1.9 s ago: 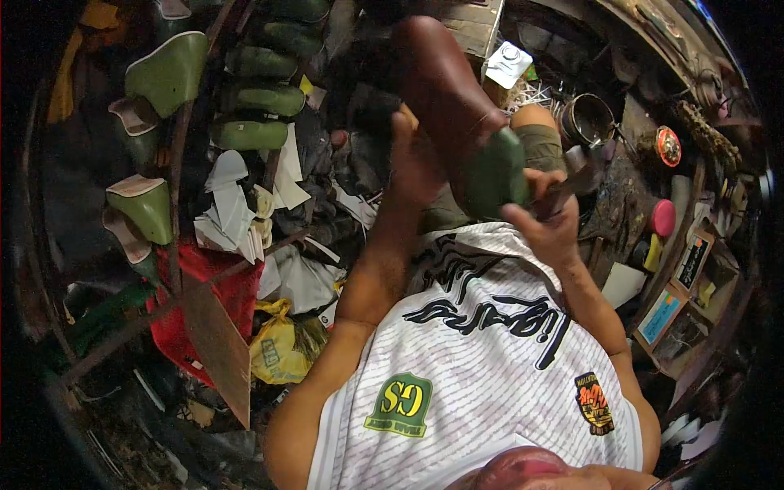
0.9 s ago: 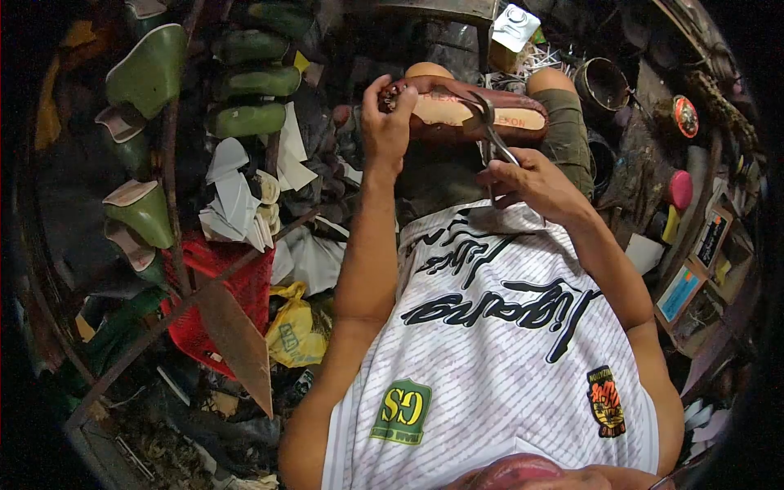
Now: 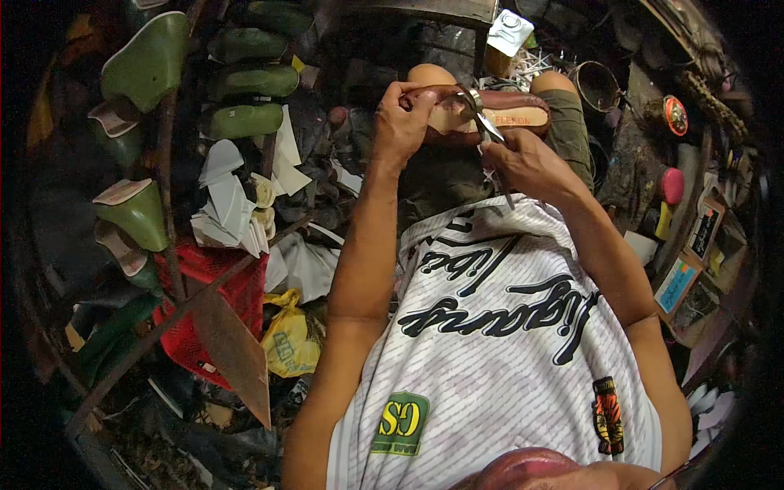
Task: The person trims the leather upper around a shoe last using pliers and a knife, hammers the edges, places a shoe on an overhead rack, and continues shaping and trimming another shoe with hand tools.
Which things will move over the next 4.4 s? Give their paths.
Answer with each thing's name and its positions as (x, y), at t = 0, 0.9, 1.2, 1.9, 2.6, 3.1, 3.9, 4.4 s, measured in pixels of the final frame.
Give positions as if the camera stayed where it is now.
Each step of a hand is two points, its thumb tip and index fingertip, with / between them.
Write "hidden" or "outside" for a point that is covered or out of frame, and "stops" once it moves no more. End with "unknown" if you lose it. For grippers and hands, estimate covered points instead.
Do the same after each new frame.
brown leather shoe on green last: (472, 115) (483, 122) (488, 118) (490, 124) (482, 119) (482, 115) (468, 114) (478, 113)
metal lasting pliers: (486, 126) (486, 142) (492, 139) (495, 149) (489, 128) (485, 112) (475, 108) (469, 106)
left hand: (434, 92)/(421, 94) (457, 99)/(431, 94) (460, 98)/(442, 84) (466, 103)/(430, 88) (459, 108)/(425, 84) (453, 116)/(428, 91) (451, 114)/(421, 90) (448, 111)/(420, 91)
right hand: (483, 153)/(492, 161) (492, 167)/(498, 168) (487, 162)/(488, 178) (501, 169)/(506, 169) (514, 114)/(518, 132) (504, 128)/(505, 131) (477, 109)/(483, 91) (484, 120)/(487, 119)

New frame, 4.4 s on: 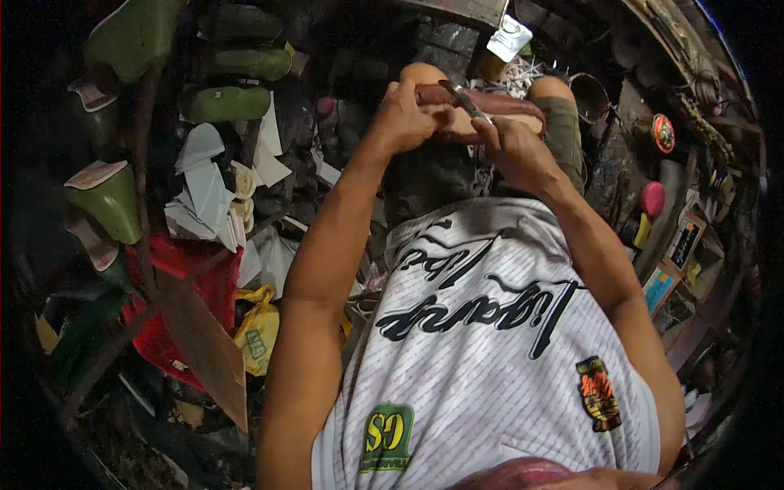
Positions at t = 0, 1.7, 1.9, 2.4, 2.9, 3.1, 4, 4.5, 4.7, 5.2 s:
brown leather shoe on green last: (475, 115) (444, 117) (440, 102) (509, 135) (515, 157) (511, 157) (493, 94) (519, 140) (524, 138) (517, 136)
metal lasting pliers: (472, 107) (558, 98) (556, 158) (591, 135) (549, 126) (553, 92) (576, 151) (643, 142) (618, 113) (591, 98)
left hand: (446, 110)/(418, 88) (387, 128)/(403, 97) (375, 93)/(448, 73) (478, 97)/(528, 127) (492, 115)/(527, 131) (486, 114)/(525, 139) (448, 67)/(467, 48) (521, 165)/(521, 103) (531, 164)/(531, 105) (525, 155)/(524, 100)
right hand: (487, 123)/(488, 121) (518, 146)/(507, 113) (493, 197)/(508, 160) (586, 164)/(589, 147) (574, 136)/(563, 114) (570, 127)/(560, 107) (560, 170)/(549, 162) (629, 136)/(623, 126) (626, 89)/(616, 90) (585, 90)/(585, 86)

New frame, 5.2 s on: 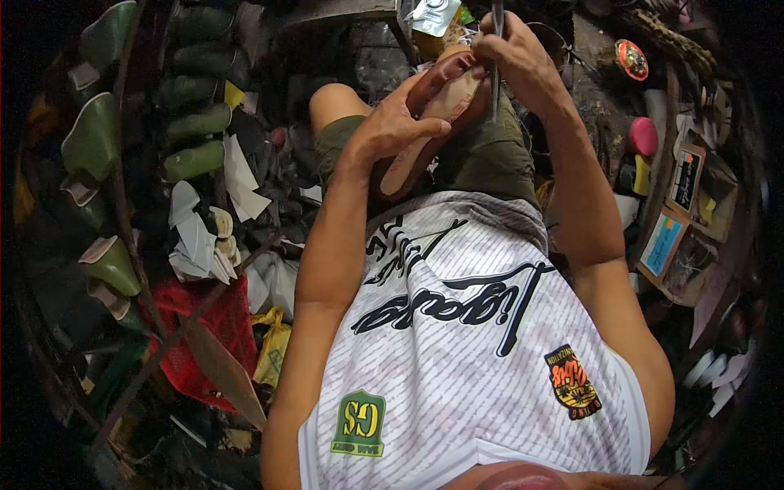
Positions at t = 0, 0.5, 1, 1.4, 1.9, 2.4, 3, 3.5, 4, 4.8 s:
brown leather shoe on green last: (439, 113) (436, 124) (438, 126) (415, 100) (420, 108) (416, 109) (410, 116) (399, 127) (425, 119) (408, 110)
metal lasting pliers: (497, 43) (442, 38) (423, 32) (506, 51) (458, 76) (430, 84) (429, 91) (481, 115) (420, 100) (450, 101)
left hand: (448, 131)/(440, 73) (456, 133)/(443, 70) (462, 141)/(448, 79) (431, 103)/(387, 55) (427, 104)/(385, 71) (428, 106)/(375, 65) (399, 110)/(376, 73) (384, 117)/(371, 85) (417, 119)/(418, 102) (386, 82)/(400, 72)
right hand: (486, 37)/(487, 33) (419, 6)/(425, 17) (399, 27)/(404, 44) (487, 52)/(485, 53) (483, 95)/(491, 86) (452, 104)/(460, 90) (454, 108)/(465, 101) (486, 136)/(487, 125) (449, 113)/(454, 108) (470, 114)/(483, 119)

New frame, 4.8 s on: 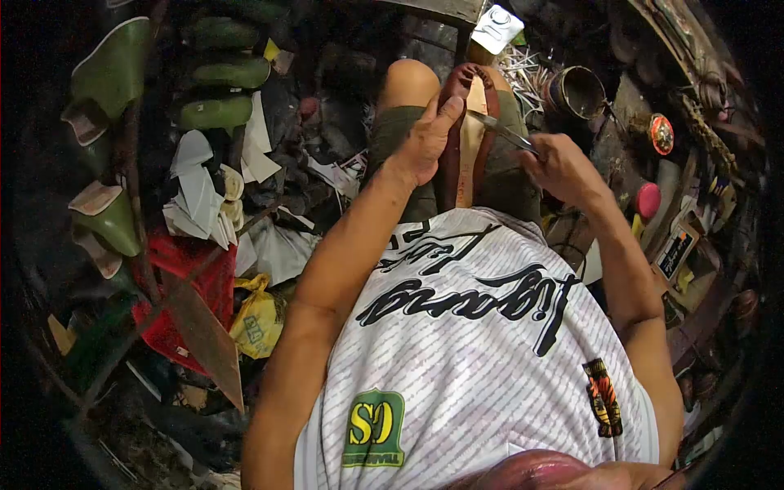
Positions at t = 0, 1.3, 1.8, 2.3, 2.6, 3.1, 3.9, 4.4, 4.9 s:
brown leather shoe on green last: (469, 129) (474, 129) (472, 128) (472, 121) (469, 136) (470, 136) (450, 147) (450, 145) (449, 109)
metal lasting pliers: (508, 132) (476, 86) (501, 58) (494, 93) (514, 144) (594, 105) (470, 88) (438, 73) (536, 131)
left hand: (460, 97)/(469, 88) (465, 91)/(452, 87) (466, 99)/(452, 93) (483, 125)/(453, 95) (483, 165)/(451, 110) (472, 153)/(452, 88) (462, 159)/(463, 99) (458, 161)/(453, 120) (401, 116)/(429, 78)
right hand: (524, 152)/(531, 158) (486, 84)/(489, 81) (507, 91)/(512, 98) (504, 106)/(516, 111) (527, 163)/(544, 166) (569, 122)/(571, 137) (458, 39)/(475, 61) (447, 94)/(457, 106) (510, 127)/(500, 127)

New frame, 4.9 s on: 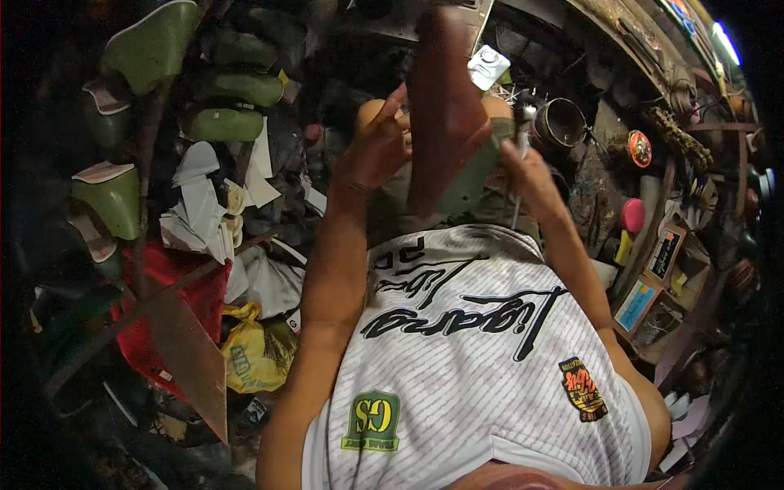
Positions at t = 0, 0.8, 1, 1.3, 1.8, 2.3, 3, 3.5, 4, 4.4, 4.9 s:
brown leather shoe on green last: (447, 125) (472, 158) (475, 165) (475, 166) (477, 166) (478, 169) (476, 168) (479, 164) (485, 168) (480, 162) (474, 150)
metal lasting pliers: (523, 145) (540, 142) (536, 118) (495, 119) (493, 94) (491, 96) (486, 110) (483, 119) (514, 86) (564, 110) (549, 200)
left hand: (409, 123)/(430, 99) (439, 124)/(491, 143) (446, 128)/(495, 148) (444, 128)/(495, 148) (449, 128)/(499, 151) (451, 130)/(497, 151) (450, 130)/(499, 152) (447, 128)/(501, 153) (453, 130)/(504, 153) (453, 129)/(502, 148) (412, 127)/(450, 104)
right hand: (501, 141)/(491, 144) (535, 157)/(541, 135) (540, 137)/(539, 113) (537, 122)/(504, 93) (516, 109)/(497, 90) (518, 104)/(497, 82) (537, 109)/(526, 85) (513, 119)/(487, 99) (526, 104)/(507, 84) (546, 143)/(544, 124) (519, 210)/(516, 186)

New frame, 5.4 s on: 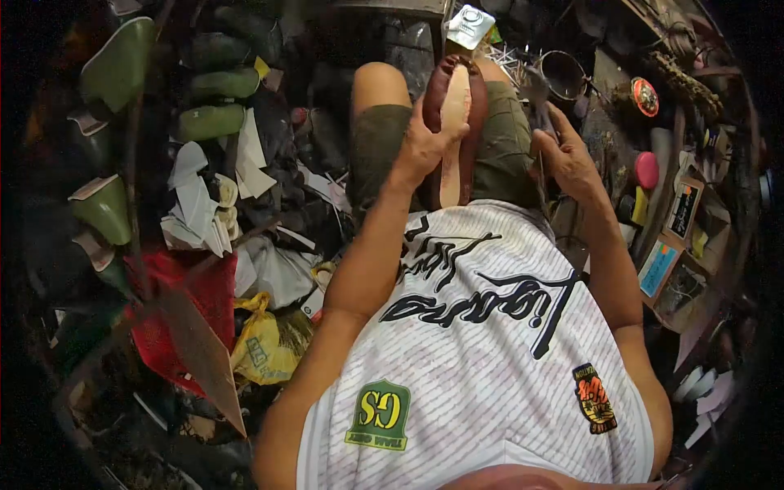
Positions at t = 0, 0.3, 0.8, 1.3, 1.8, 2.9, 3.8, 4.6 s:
metal lasting pliers: (540, 116) (495, 120) (484, 116) (483, 121) (478, 128) (481, 116) (481, 116) (471, 129)
left hand: (474, 128)/(442, 81) (469, 134)/(434, 87) (469, 138)/(429, 89) (463, 142)/(434, 91) (465, 144)/(430, 85) (462, 143)/(435, 94) (464, 139)/(434, 103) (465, 137)/(434, 102)
right hand: (533, 128)/(534, 108) (513, 135)/(521, 129) (507, 139)/(516, 132) (506, 140)/(513, 137) (496, 143)/(507, 135) (507, 125)/(507, 111) (501, 127)/(506, 115) (490, 147)/(504, 137)

